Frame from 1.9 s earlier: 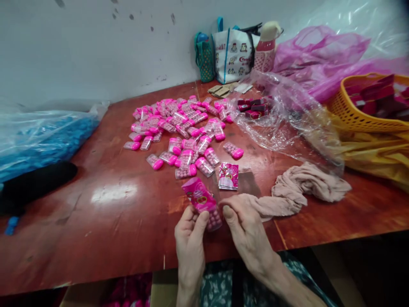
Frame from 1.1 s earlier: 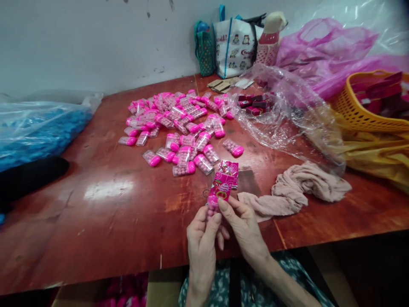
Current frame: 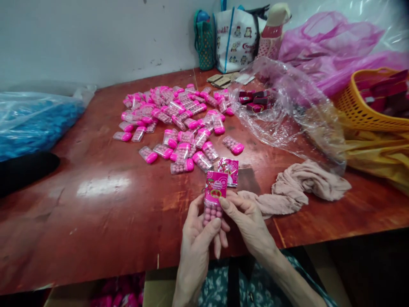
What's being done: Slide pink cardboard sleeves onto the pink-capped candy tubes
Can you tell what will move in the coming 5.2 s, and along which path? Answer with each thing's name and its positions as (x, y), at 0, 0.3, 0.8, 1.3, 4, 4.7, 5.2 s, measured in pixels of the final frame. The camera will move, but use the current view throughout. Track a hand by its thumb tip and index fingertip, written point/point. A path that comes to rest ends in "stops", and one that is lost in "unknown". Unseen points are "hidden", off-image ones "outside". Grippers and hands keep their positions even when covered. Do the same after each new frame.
pink printed sleeve: (216, 187) (209, 186) (216, 197) (205, 202) hidden hidden hidden
left hand: (218, 215)/(211, 198) (212, 214)/(204, 197) (219, 216)/(207, 195) (202, 203)/(212, 199) (239, 225)/(250, 219) (217, 212)/(227, 210) (230, 186)/(234, 176)
right hand: (221, 201)/(216, 217) (215, 207)/(209, 215) (208, 208)/(207, 216) (207, 228)/(205, 220) (231, 185)/(236, 176) (241, 171)/(239, 171) (240, 186)/(236, 173)

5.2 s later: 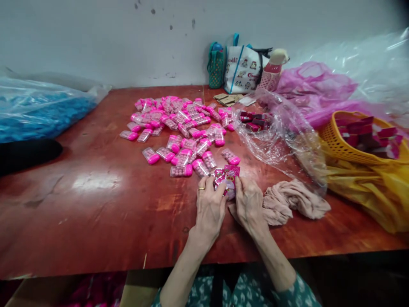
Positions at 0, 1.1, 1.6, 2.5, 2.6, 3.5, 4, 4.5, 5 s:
pink printed sleeve: hidden (230, 178) (212, 184) (193, 201) (193, 203) (195, 203) (195, 204) (194, 210) (190, 209)
pink-capped candy tube: (151, 155) (151, 155) (151, 155) (151, 155) (151, 155) (170, 167) stops
pink-capped candy tube: (165, 154) (165, 154) (165, 154) (165, 154) (165, 154) (181, 166) stops
left hand: (225, 194)/(230, 185) (225, 173)/(224, 169) (223, 184)/(220, 184) (195, 195)/(191, 195) (192, 198)/(187, 201) (169, 170)/(176, 164) (194, 194)/(191, 195) (190, 203)/(194, 201) (189, 206)/(192, 203)
right hand: (234, 195)/(232, 183) (244, 178)/(242, 189) (218, 194)/(221, 205) (204, 200)/(207, 214) (203, 200)/(206, 215) (206, 203)/(203, 218) (199, 206)/(198, 202) (200, 207)/(197, 213) (198, 207)/(198, 217)

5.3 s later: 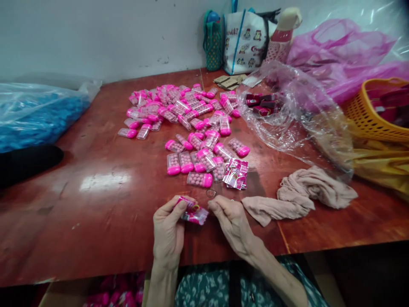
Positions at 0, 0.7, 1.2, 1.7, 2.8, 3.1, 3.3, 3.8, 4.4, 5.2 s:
pink-capped candy tube: (199, 180) (211, 195) (214, 189) (214, 189) (208, 199) (205, 207) (207, 210) (207, 211) (206, 208) (206, 213)
pink printed sleeve: (193, 211) (169, 207) (185, 208) (185, 207) (177, 206) (180, 207) (182, 209) (182, 210) (176, 204) (180, 192)
left hand: (187, 202)/(187, 200) (159, 199)/(159, 198) (171, 201)/(179, 199) (173, 201)/(182, 199) (163, 205)/(171, 200) (167, 204)/(177, 199) (168, 203)/(179, 199) (171, 201)/(181, 199) (182, 202)/(179, 194) (189, 203)/(197, 198)
right hand: (211, 204)/(212, 219) (217, 197)/(203, 190) (186, 220)/(180, 217) (201, 211)/(188, 205) (207, 206)/(204, 196) (202, 215)/(198, 214) (203, 219)/(197, 212) (202, 223)/(195, 211) (201, 221)/(196, 197) (201, 224)/(197, 222)

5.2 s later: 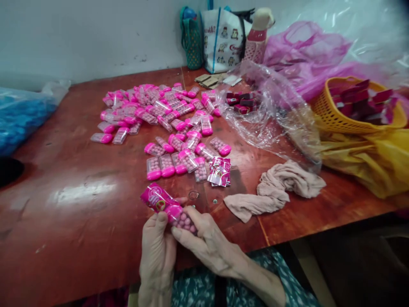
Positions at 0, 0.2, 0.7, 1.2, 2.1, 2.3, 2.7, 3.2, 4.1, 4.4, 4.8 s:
pink printed sleeve: (157, 199) (163, 200) (166, 200) (166, 201) (173, 189) (170, 195) (171, 196) (175, 195) (174, 196) (177, 200) (197, 201)
left hand: (166, 210)/(176, 203) (172, 214)/(179, 204) (180, 211)/(183, 201) (176, 215)/(181, 204) (173, 218)/(183, 213) (171, 213)/(175, 211) (169, 221)/(170, 211) (170, 217)/(174, 222) (177, 208)/(184, 201) (181, 216)/(187, 206) (191, 226)/(197, 223)
right hand: (177, 231)/(174, 229) (179, 234)/(179, 236) (181, 230)/(182, 234) (175, 231)/(179, 235) (179, 218)/(182, 231) (178, 220)/(182, 234) (178, 220)/(183, 233) (178, 221)/(181, 233) (178, 221)/(181, 233) (183, 218)/(179, 233) (185, 216)/(189, 212)

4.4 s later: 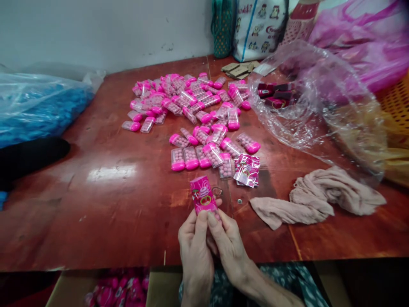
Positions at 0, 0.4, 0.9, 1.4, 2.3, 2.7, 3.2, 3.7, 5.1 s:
pink-capped candy tube: (208, 213) (215, 217) (220, 215) (222, 219) (223, 214) (221, 212) (227, 214) (217, 215) (222, 213)
pink printed sleeve: (203, 194) (225, 199) (236, 199) (237, 201) (232, 190) (232, 191) (238, 196) (226, 190) (220, 186)
left hand: (207, 212)/(212, 202) (218, 224)/(223, 221) (223, 222)/(228, 224) (226, 228)/(230, 228) (224, 214)/(227, 222) (222, 214)/(228, 218) (233, 222)/(231, 211) (219, 214)/(223, 220) (211, 204)/(213, 214)
right hand: (210, 214)/(205, 228) (214, 213)/(216, 209) (215, 211)/(217, 214) (215, 210)/(212, 214) (223, 203)/(214, 207) (219, 206)/(214, 204) (220, 204)/(218, 213) (220, 203)/(216, 210) (222, 199)/(218, 209)

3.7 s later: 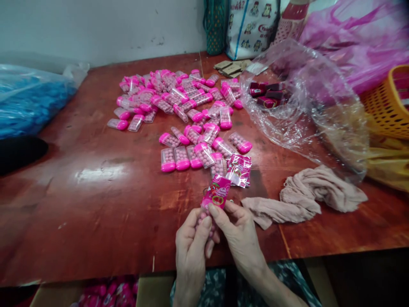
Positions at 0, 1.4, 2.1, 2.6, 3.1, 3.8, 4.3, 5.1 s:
pink-capped candy tube: (207, 218) (212, 216) (205, 212) (205, 216) (207, 212) (197, 217) (204, 214) (208, 204)
pink printed sleeve: (217, 192) (210, 188) (197, 188) (194, 193) (190, 193) (183, 200) (165, 199) (177, 200)
left hand: (209, 217)/(214, 223) (201, 207)/(203, 218) (192, 208)/(194, 213) (193, 199)/(196, 204) (195, 205)/(200, 199) (174, 192)/(178, 200) (153, 189)/(155, 193) (167, 192)/(168, 196)
right hand: (210, 207)/(206, 213) (213, 201)/(208, 211) (204, 218)/(202, 232) (201, 215)/(197, 230) (201, 214)/(201, 227) (195, 220)/(198, 234) (203, 217)/(207, 234) (181, 225)/(183, 209)

